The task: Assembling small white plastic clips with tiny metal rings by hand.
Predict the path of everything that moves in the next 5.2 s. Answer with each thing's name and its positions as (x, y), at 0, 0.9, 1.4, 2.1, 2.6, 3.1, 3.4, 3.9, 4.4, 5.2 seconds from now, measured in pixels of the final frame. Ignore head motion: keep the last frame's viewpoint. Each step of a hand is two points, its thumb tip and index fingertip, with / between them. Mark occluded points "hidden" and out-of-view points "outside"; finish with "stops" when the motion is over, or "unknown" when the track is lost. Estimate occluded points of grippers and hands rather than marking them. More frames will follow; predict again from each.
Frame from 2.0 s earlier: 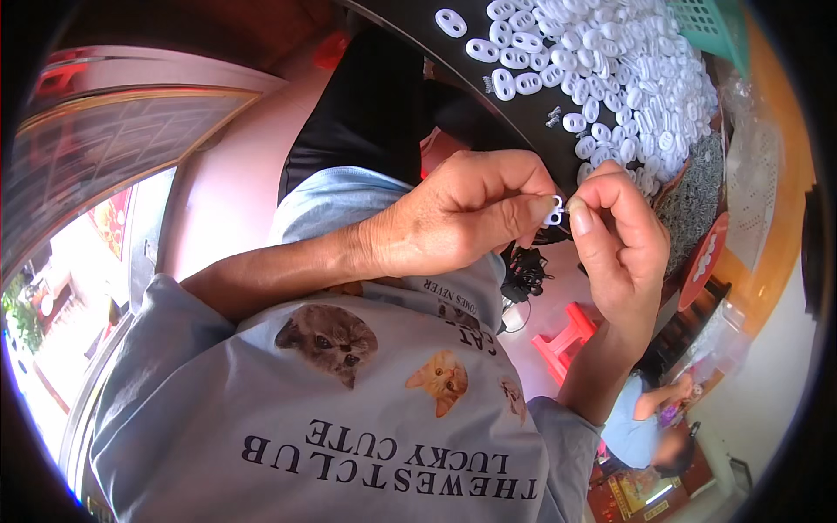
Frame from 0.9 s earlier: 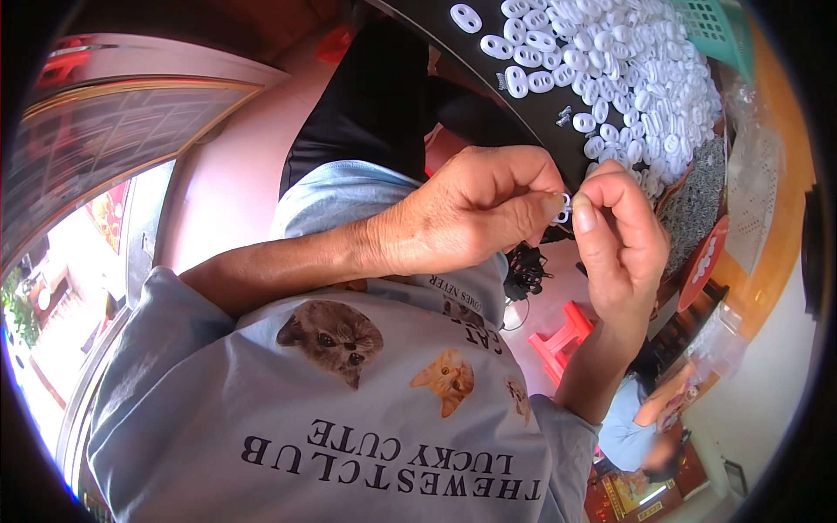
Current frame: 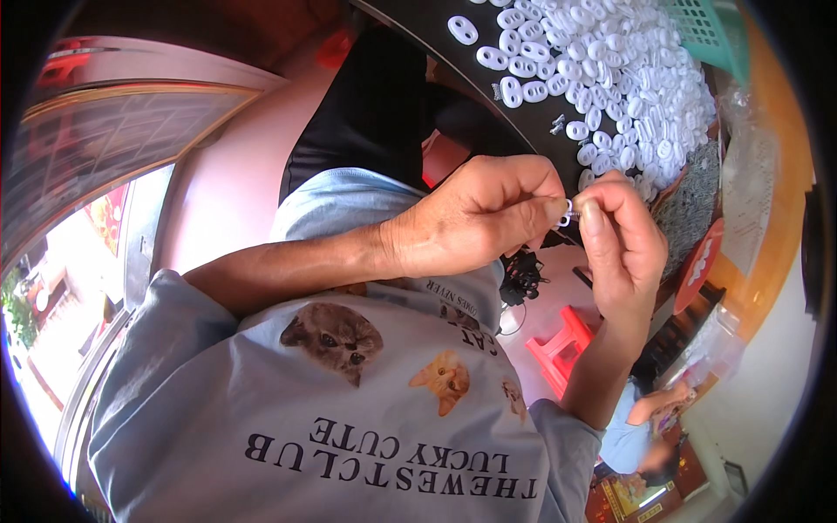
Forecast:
white plastic two-hole clip insert: (565, 213) (569, 196) (569, 191) (566, 198) (562, 195) (562, 195) (565, 197) (557, 187) (549, 186) (550, 201)
white oval plastic clip shell: hidden (617, 105) (597, 183) (593, 199) (589, 194) (586, 196) (579, 198) (566, 185) (560, 183) (555, 205)
left hand: (556, 210)/(546, 228) (562, 195)/(552, 211) (561, 185)/(554, 202) (561, 196)/(555, 210) (557, 191)/(550, 207) (557, 194)/(550, 207) (559, 195)/(553, 208) (550, 182)/(547, 201) (540, 173)/(546, 193) (551, 187)/(541, 209)
right hand: (586, 203)/(585, 209) (624, 114)/(631, 111) (608, 172)/(609, 184) (604, 190)/(605, 202) (596, 185)/(603, 195) (596, 190)/(597, 199) (590, 191)/(589, 199) (573, 177)/(575, 181) (538, 196)/(559, 175) (541, 214)/(561, 188)

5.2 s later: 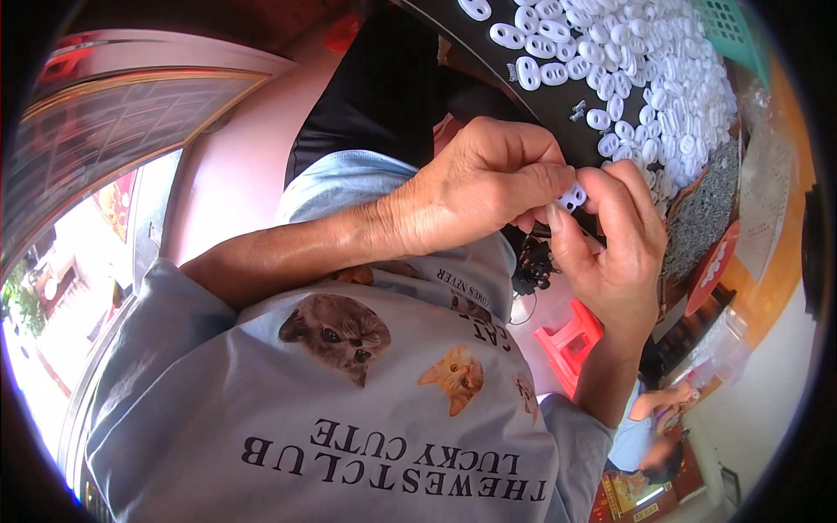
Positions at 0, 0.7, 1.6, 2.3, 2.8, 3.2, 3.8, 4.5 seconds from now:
white oval plastic clip shell: (574, 197) (565, 203) (561, 210) (563, 226) (707, 256) hidden hidden hidden
left hand: (571, 178)/(559, 200) (564, 182)/(549, 209) (556, 193)/(550, 217) (560, 206)/(551, 229) (578, 228)/(559, 242) (576, 230)/(555, 247) (571, 214)/(546, 229) (565, 208)/(541, 223)
right hand: (558, 206)/(581, 179) (553, 205)/(571, 183) (533, 210)/(564, 202) (530, 228)/(570, 219) (710, 265)/(697, 265) (728, 237)/(719, 235) (651, 91)/(652, 73) (671, 106)/(669, 87)

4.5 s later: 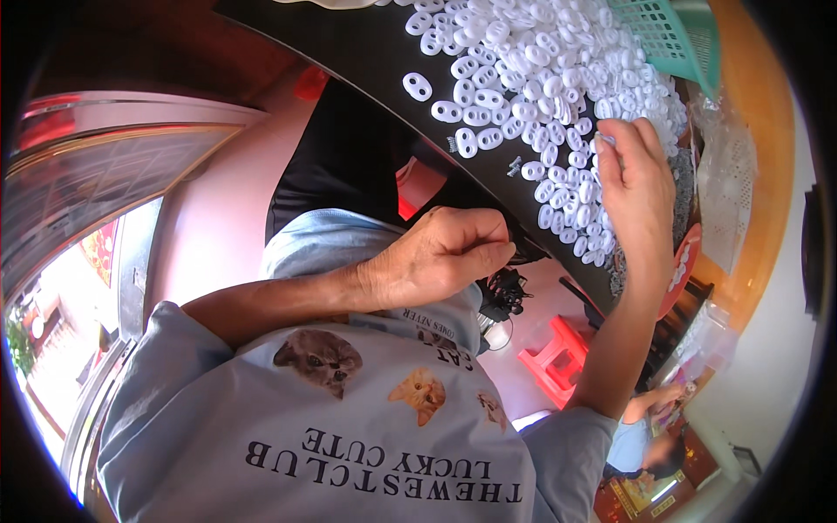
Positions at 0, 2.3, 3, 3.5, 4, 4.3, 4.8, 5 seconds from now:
white plastic two-hole clip insert: hidden (502, 280) (509, 262) (507, 261) (508, 261) (511, 275) (528, 281) (537, 287)
left hand: (507, 254)/(488, 268) (513, 270)/(487, 279) (499, 264)/(492, 270) (500, 260)/(490, 266) (496, 264)/(486, 267) (500, 272)/(494, 277) (518, 281)/(511, 286) (528, 286)/(521, 290)
right hand: (608, 142)/(606, 123) (502, 285)/(514, 291) (599, 178)/(600, 175) (611, 155)/(613, 147) (661, 217)/(662, 213) (666, 240)/(667, 233) (663, 218)/(663, 227) (668, 224)/(664, 235)

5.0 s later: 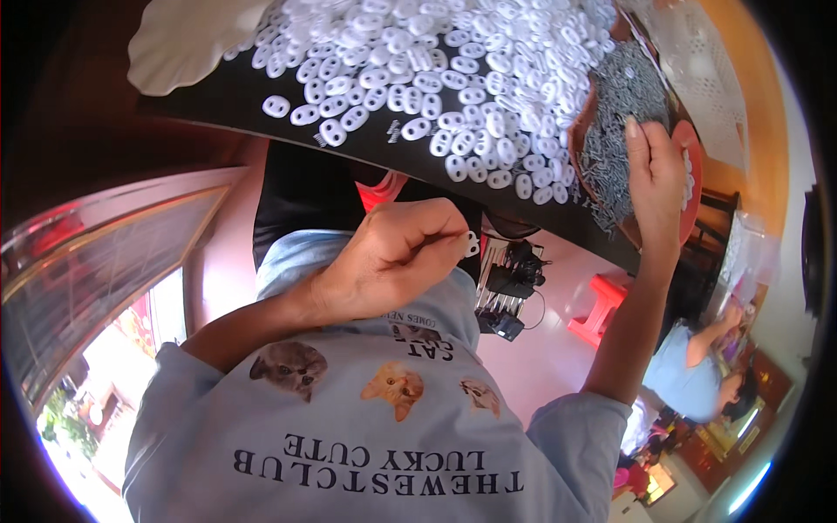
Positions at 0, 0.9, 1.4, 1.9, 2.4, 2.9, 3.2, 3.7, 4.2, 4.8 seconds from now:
white plastic two-hole clip insert: (471, 245) (505, 241) (490, 267) (482, 267) (467, 247) (455, 237) (454, 220) (430, 187) (426, 177) (429, 196)
left hand: (458, 246)/(454, 253) (491, 240)/(498, 253) (474, 267)/(480, 278) (472, 260)/(474, 277) (453, 239)/(458, 258) (446, 230)/(450, 252) (443, 215)/(450, 236) (415, 183)/(427, 204) (410, 174)/(422, 195) (416, 192)/(426, 211)
right hand: (632, 126)/(637, 141) (553, 208)/(565, 228) (498, 239)/(531, 262) (478, 232)/(516, 257) (478, 226)/(496, 246) (461, 219)/(478, 240) (471, 202)/(482, 219) (461, 72)/(470, 55) (453, 70)/(476, 58) (467, 154)/(475, 157)

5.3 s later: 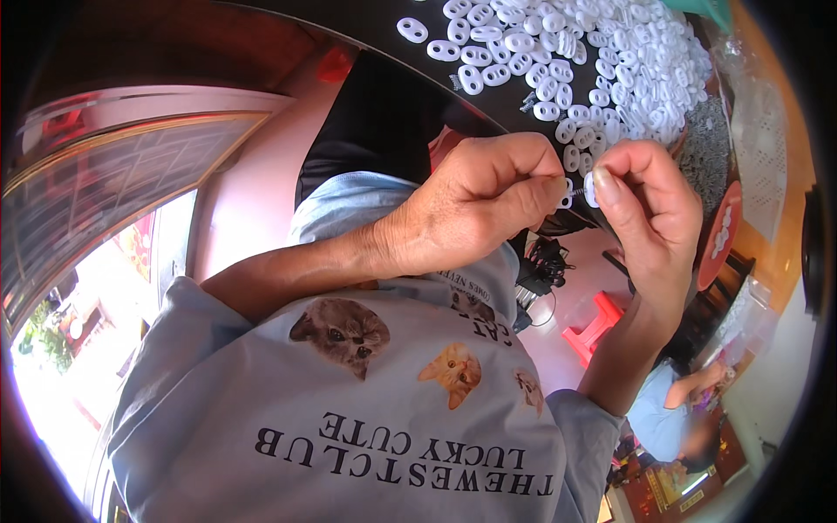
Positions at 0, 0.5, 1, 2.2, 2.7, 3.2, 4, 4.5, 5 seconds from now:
white plastic two-hole clip insert: (566, 194) (559, 196) (558, 192) (549, 206) hidden hidden hidden hidden hidden
white oval plastic clip shell: (592, 190) (575, 193) (567, 189) (555, 211) (546, 222) (538, 225) (533, 232) (547, 229) (730, 221)
left hand: (558, 187)/(553, 204) (552, 197)/(540, 211) (554, 189)/(551, 205) (546, 193)/(539, 216) (540, 209)/(515, 232) (528, 207)/(514, 240) (518, 215)/(504, 242) (534, 220)/(512, 243) (546, 204)/(510, 231)
right hand: (601, 170)/(604, 175) (581, 173)/(590, 177) (577, 177)/(577, 175) (537, 215)/(557, 187) (532, 223)/(548, 207) (513, 225)/(546, 214) (490, 249)/(537, 218) (549, 230)/(555, 231) (725, 226)/(720, 231)

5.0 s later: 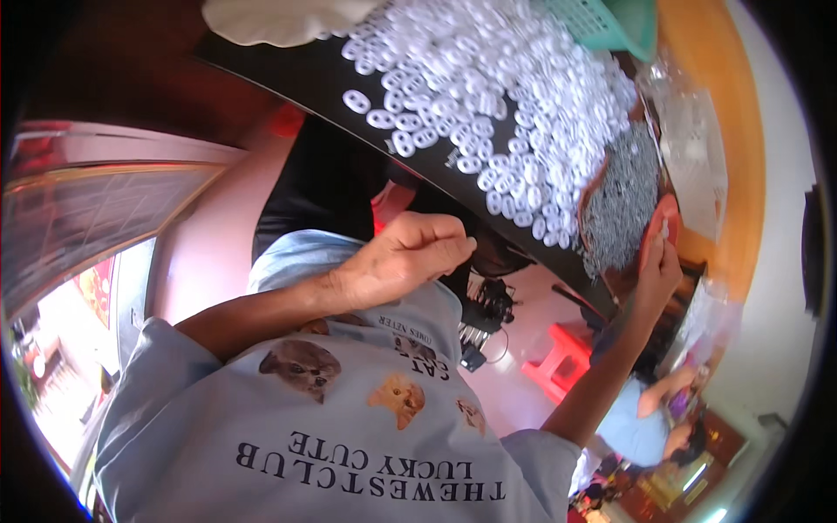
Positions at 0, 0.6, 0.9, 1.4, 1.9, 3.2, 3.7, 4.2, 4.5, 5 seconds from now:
white plastic two-hole clip insert: hidden hidden hidden (503, 169) (471, 231) (469, 262) (484, 267) stops
left hand: (470, 244)/(441, 270) (460, 233)/(429, 262) (460, 228)/(431, 257) (455, 217)/(437, 246) (458, 243)/(450, 244) (455, 264)/(446, 269) (479, 265)/(464, 274) stops
right hand: (660, 236)/(656, 242) (546, 87)/(549, 70) (527, 87)/(534, 77) (511, 167)/(518, 165) (475, 231)/(484, 235) (632, 210)/(633, 206) (624, 209)/(628, 216) (623, 205)/(625, 205) (623, 208)/(625, 210) (625, 211)/(623, 218)

